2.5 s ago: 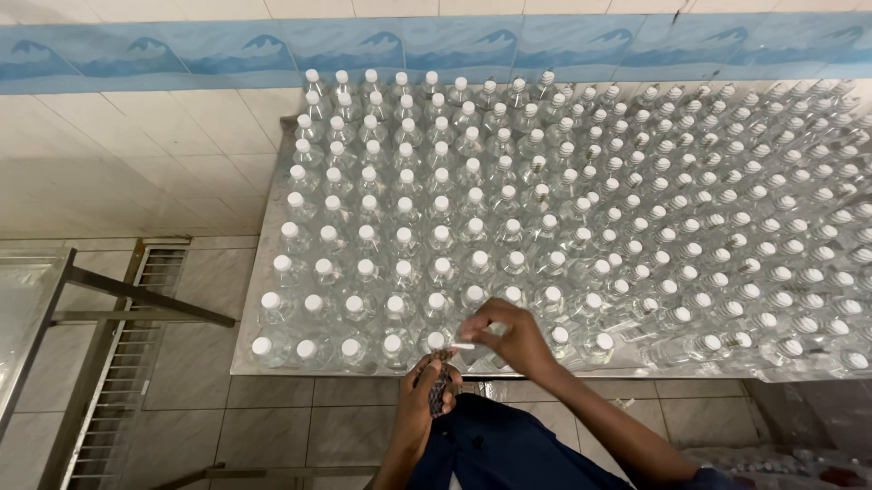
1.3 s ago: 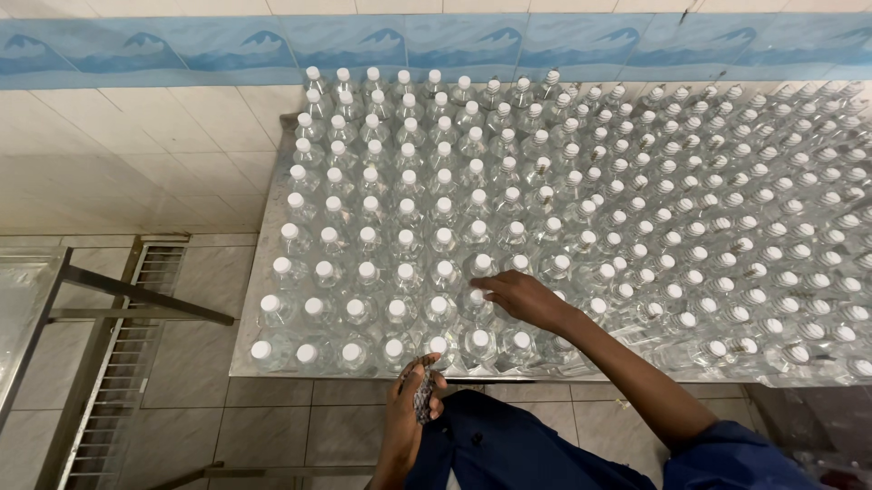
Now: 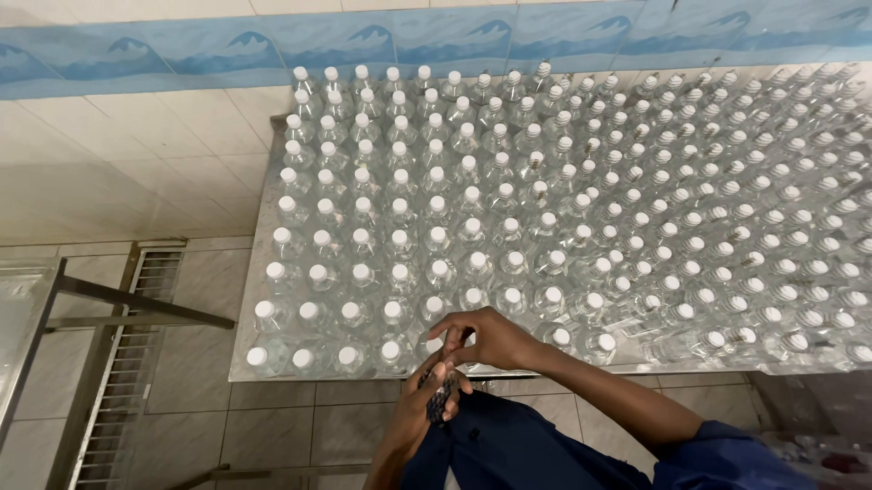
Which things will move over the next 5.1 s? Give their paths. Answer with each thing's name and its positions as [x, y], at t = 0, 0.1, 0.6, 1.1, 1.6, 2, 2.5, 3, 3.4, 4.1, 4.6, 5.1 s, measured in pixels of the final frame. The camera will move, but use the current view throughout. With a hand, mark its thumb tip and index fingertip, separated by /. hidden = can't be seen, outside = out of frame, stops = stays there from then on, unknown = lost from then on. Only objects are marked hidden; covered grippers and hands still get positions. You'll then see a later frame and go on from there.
bundle of printed plastic cap seals: [437, 402] [438, 401] [425, 391] [416, 391] [414, 390] [412, 391] [417, 393] [423, 391] [442, 390] [438, 370] [412, 383] [412, 384]
clear plastic cap seal: [447, 354] [447, 350] [471, 253] [474, 254] [477, 259] hidden hidden hidden hidden hidden hidden hidden
clear plastic cap seal: hidden hidden hidden hidden hidden hidden hidden hidden hidden [457, 288] [470, 218] [477, 226]
left hand: [444, 363]/[460, 346] [443, 361]/[460, 345] [422, 358]/[437, 343] [410, 359]/[427, 345] [410, 358]/[427, 344] [409, 360]/[426, 346] [413, 361]/[430, 347] [413, 359]/[429, 336] [437, 351]/[455, 347] [435, 336]/[451, 320] [403, 353]/[420, 337] [404, 354]/[421, 339]
right hand: [445, 363]/[429, 340] [448, 357]/[436, 334] [470, 251]/[461, 246] [473, 252]/[462, 245] [483, 266]/[469, 254] [485, 275]/[463, 261] [478, 309]/[458, 301] [469, 282]/[454, 265] [448, 365]/[429, 347] [465, 288]/[453, 280] [469, 216]/[456, 213] [477, 233]/[469, 224]

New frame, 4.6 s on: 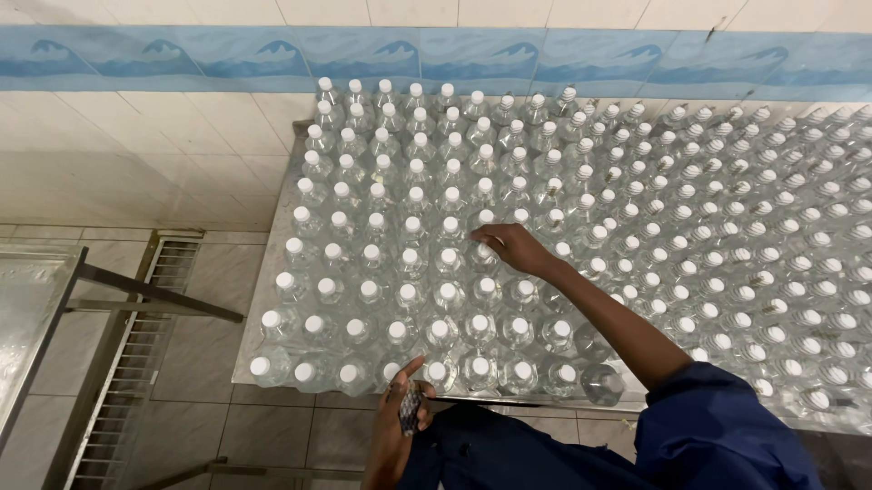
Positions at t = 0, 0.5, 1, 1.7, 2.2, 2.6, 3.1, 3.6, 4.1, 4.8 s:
bundle of printed plastic cap seals: [410, 407] [410, 409] [420, 398] [438, 392] [421, 390] [414, 395] [417, 392] [437, 375] [436, 368] [422, 379]
clear plastic cap seal: hidden hidden hidden [445, 345] [485, 204] [489, 212] hidden hidden hidden hidden
clear plastic cap seal: hidden hidden hidden hidden hidden hidden hidden hidden [479, 207] [488, 180]
left hand: [403, 376]/[422, 359] [404, 377]/[422, 362] [407, 364]/[425, 336] [434, 357]/[455, 335] [415, 361]/[432, 341] [406, 368]/[423, 346] [408, 361]/[423, 340] [425, 338]/[442, 311] [427, 338]/[444, 317] [411, 349]/[428, 333]
right hand: [481, 240]/[468, 236] [488, 257]/[480, 247] [443, 327]/[433, 313] [447, 351]/[435, 331] [483, 201]/[473, 193] [486, 217]/[479, 212] [483, 229]/[461, 205] [440, 343]/[423, 326] [478, 208]/[475, 211] [484, 186]/[482, 181]

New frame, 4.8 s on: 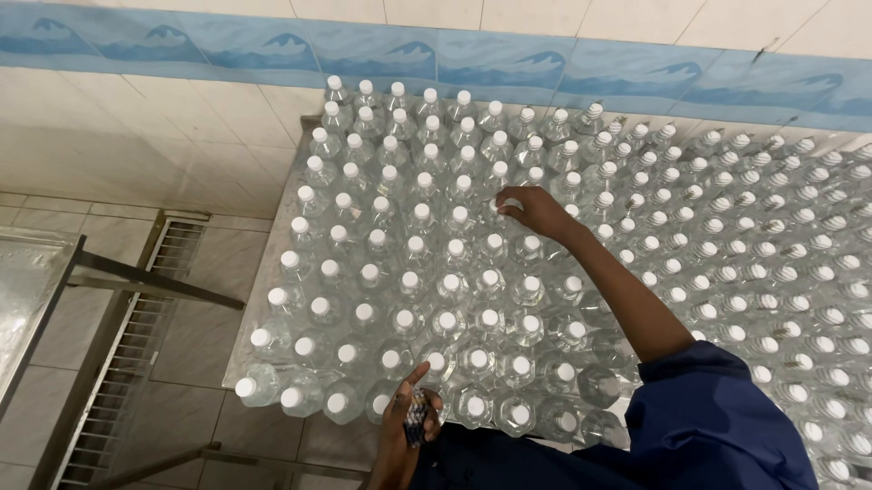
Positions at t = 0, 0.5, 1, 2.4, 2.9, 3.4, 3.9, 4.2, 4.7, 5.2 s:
bundle of printed plastic cap seals: [416, 419] [417, 407] [432, 422] [412, 401] [412, 401] [412, 386] [436, 396] [438, 409] [405, 427] [397, 416]
clear plastic cap seal: hidden hidden hidden hidden hidden hidden hidden [445, 354] [504, 165] [498, 132]
left hand: [406, 388]/[426, 366] [398, 380]/[414, 347] [419, 386]/[445, 357] [398, 371]/[417, 347] [398, 371]/[417, 350] [396, 357]/[420, 334] [424, 350]/[450, 359] [436, 371]/[463, 344] [395, 395]/[417, 365] [383, 390]/[402, 365]
right hand: [498, 211]/[496, 206] [450, 297]/[440, 290] [437, 399]/[417, 380] [504, 161]/[494, 154] [504, 169]/[495, 151] [504, 178]/[481, 155] [441, 373]/[422, 352] [448, 371]/[431, 348] [501, 166]/[497, 169] [500, 124]/[490, 124]

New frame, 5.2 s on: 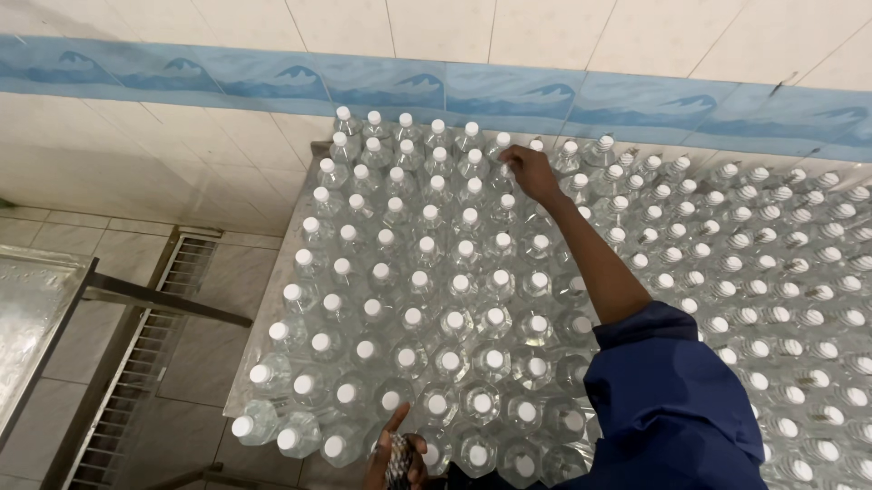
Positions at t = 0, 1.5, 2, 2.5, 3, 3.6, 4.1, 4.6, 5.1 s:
bundle of printed plastic cap seals: [398, 461] outside outside outside outside outside outside outside outside
clear plastic cap seal: hidden hidden hidden [424, 486] [428, 468] [430, 460] hidden hidden hidden
clear plastic cap seal: hidden hidden hidden hidden hidden hidden hidden outside [432, 404]
left hand: [384, 434]/[405, 406] outside/[437, 474] outside outside outside outside/[385, 488] outside outside/[430, 471] outside/[397, 459]
right hand: [509, 157]/[499, 157] outside outside [427, 487]/[419, 485] [431, 472]/[420, 456] [433, 473]/[415, 436] outside outside/[416, 488] [433, 405]/[420, 393]

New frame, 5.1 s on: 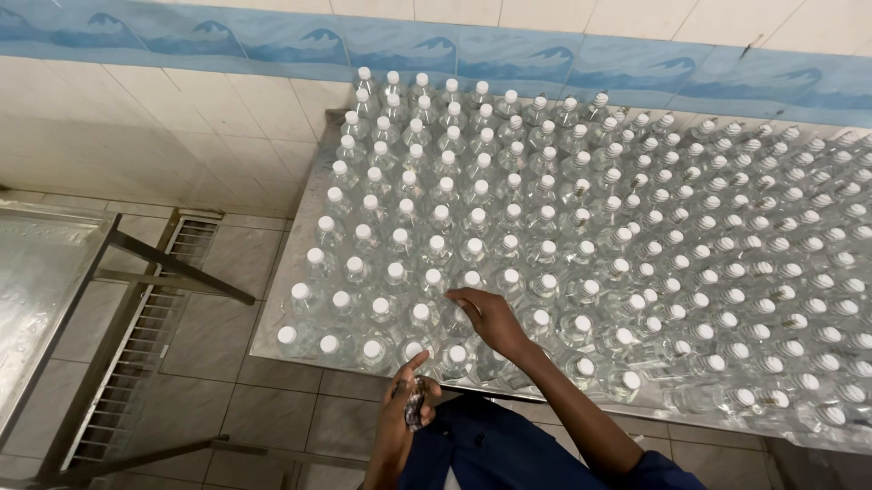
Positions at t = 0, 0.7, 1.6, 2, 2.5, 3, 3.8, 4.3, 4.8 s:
bundle of printed plastic cap seals: [414, 404] [415, 402] [442, 404] [428, 391] [421, 394] [421, 392] [447, 395] [446, 393] [428, 385]
clear plastic cap seal: hidden hidden hidden [472, 297] [470, 276] [473, 277] hidden hidden hidden
clear plastic cap seal: hidden hidden hidden hidden hidden hidden hidden [451, 356] [476, 233]
left hand: [410, 372]/[427, 352] [410, 370]/[426, 353] [442, 371]/[452, 345] [422, 360]/[439, 338] [413, 362]/[431, 343] [415, 360]/[433, 343] [442, 358]/[456, 337] [442, 355]/[457, 337] [422, 358]/[439, 337]
right hand: [459, 304]/[447, 295] [472, 323]/[454, 292] [446, 373]/[440, 356] [470, 295]/[466, 289] [474, 269]/[463, 268] [475, 286]/[471, 268] [453, 371]/[441, 353] [453, 363]/[440, 341] [475, 234]/[468, 220]

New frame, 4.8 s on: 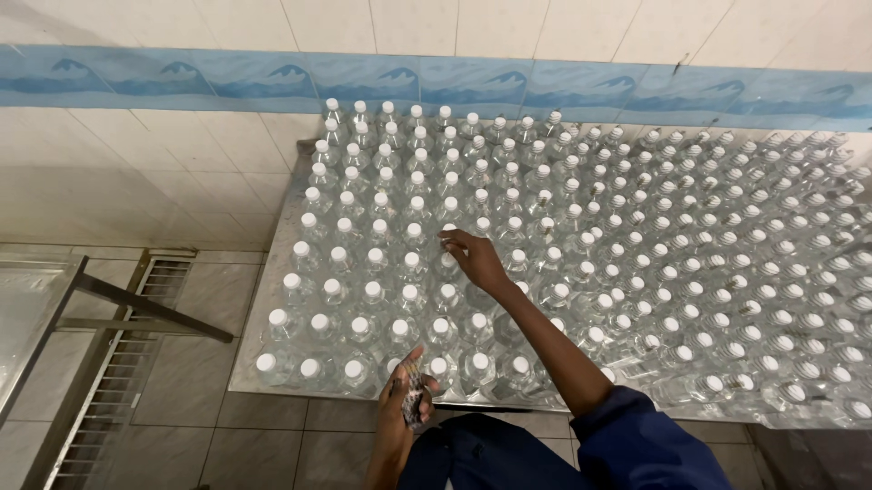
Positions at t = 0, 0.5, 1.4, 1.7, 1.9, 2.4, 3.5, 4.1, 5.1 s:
bundle of printed plastic cap seals: [411, 397] [402, 400] [399, 399] [408, 397] [419, 404] [428, 401] [385, 406] stops
clear plastic cap seal: hidden hidden hidden hidden hidden [430, 359] [450, 217] [440, 222] [448, 228]
left hand: [404, 370]/[420, 349] [390, 373]/[411, 355] [390, 372]/[409, 355] [394, 370]/[402, 342] [406, 369]/[418, 344] [425, 371]/[430, 339] [371, 384]/[387, 359] [372, 383]/[387, 359] [367, 377]/[386, 359]
right hand: [447, 247]/[440, 234] [445, 244]/[436, 235] [456, 267]/[440, 254] [430, 339]/[413, 331] [419, 383]/[404, 368] [431, 376]/[415, 352] [442, 218]/[446, 210] [435, 221]/[436, 217] [449, 228]/[445, 222]

